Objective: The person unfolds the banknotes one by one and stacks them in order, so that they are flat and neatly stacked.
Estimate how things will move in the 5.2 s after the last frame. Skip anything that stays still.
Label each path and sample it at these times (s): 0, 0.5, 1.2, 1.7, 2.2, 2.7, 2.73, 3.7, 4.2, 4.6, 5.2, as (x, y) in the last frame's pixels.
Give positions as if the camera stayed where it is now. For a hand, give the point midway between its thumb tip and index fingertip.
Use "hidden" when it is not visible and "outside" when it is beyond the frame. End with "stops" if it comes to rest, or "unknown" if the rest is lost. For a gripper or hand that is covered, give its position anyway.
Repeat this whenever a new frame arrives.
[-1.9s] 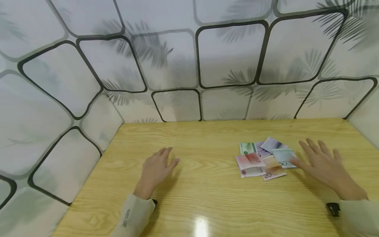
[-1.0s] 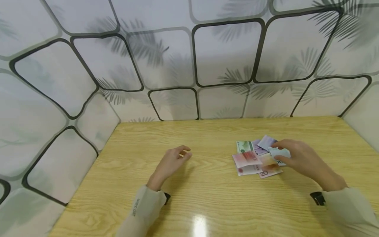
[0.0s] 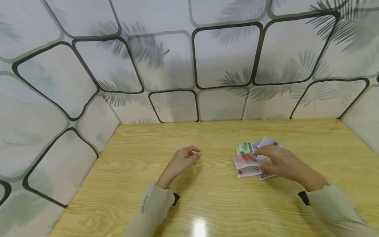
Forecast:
pink 100 banknote: (247, 165) (247, 165) (245, 165) (238, 158) (235, 151) (233, 151) (233, 151) (227, 154) (222, 157) (219, 158) (214, 165)
left hand: (200, 152) (206, 155) (208, 156) (211, 156) (211, 156) (208, 153) (208, 153) (203, 149) (197, 151) (195, 152) (191, 156)
right hand: (255, 161) (249, 164) (246, 159) (250, 147) (252, 145) (253, 147) (253, 147) (250, 154) (244, 153) (240, 152) (234, 160)

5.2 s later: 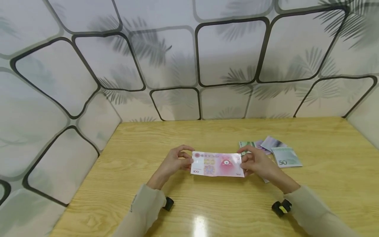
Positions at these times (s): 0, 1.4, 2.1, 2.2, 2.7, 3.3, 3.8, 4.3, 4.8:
pink 100 banknote: (217, 165) (213, 175) (220, 175) stops
left hand: (193, 155) (190, 165) (192, 155) (196, 154) (211, 150) (228, 149) (240, 148) (249, 148) (257, 148)
right hand: (238, 159) (231, 171) (245, 157) (250, 156) (264, 152) (284, 149) (297, 149) (301, 150) (300, 150)

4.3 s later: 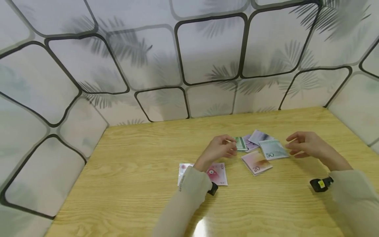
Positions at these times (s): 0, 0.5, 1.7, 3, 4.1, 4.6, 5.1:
teal 50 banknote: (274, 149) (274, 149) (274, 149) (278, 146) (266, 143) (261, 143) (259, 143)
left hand: (236, 143) (244, 143) (259, 146) (268, 142) (257, 140) stops
right hand: (286, 142) (285, 142) (286, 142) (284, 140) (272, 140) (262, 139) (256, 139)

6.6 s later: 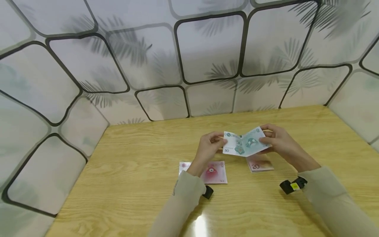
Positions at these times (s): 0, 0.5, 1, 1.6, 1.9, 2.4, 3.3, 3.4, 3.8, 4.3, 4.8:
teal 50 banknote: (245, 143) (241, 143) (239, 143) (232, 144) (228, 145) (224, 146) (216, 151) (215, 152) (213, 155) (208, 157) (204, 161)
left hand: (226, 137) (219, 139) (216, 140) (209, 141) (205, 143) (200, 142) (192, 147) (191, 147) (188, 149) (183, 151) (180, 155)
right hand: (256, 134) (255, 136) (254, 138) (250, 139) (247, 139) (244, 138) (237, 143) (236, 144) (235, 146) (229, 149) (226, 154)

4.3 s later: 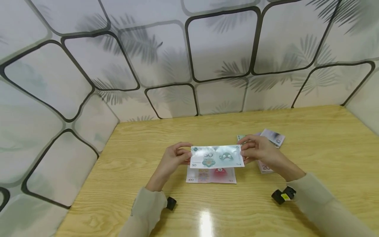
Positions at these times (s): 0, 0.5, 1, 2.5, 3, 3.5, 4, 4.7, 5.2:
teal 50 banknote: (217, 157) (213, 160) (212, 164) (214, 170) stops
left hand: (191, 150) (189, 154) (190, 157) (188, 160) (196, 152) (206, 148) (213, 148) (224, 150) (231, 151)
right hand: (239, 149) (235, 153) (234, 157) (236, 160) (251, 145) (263, 142) (271, 140) (277, 143) (278, 145)

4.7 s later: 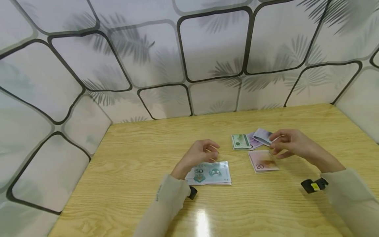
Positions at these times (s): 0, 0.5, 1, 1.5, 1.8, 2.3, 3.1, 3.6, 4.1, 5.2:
pinkish-brown 20 banknote: (264, 161) (264, 161) (264, 161) (264, 161) (264, 161) (264, 161) (259, 162) (261, 164) (263, 165) (255, 147)
left hand: (218, 151) (225, 151) (232, 152) (239, 155) (242, 155) (246, 156) (253, 157) (260, 151) (256, 145) (233, 147)
right hand: (270, 142) (271, 144) (272, 148) (271, 151) (273, 152) (272, 153) (266, 154) (261, 153) (265, 149) (271, 145)

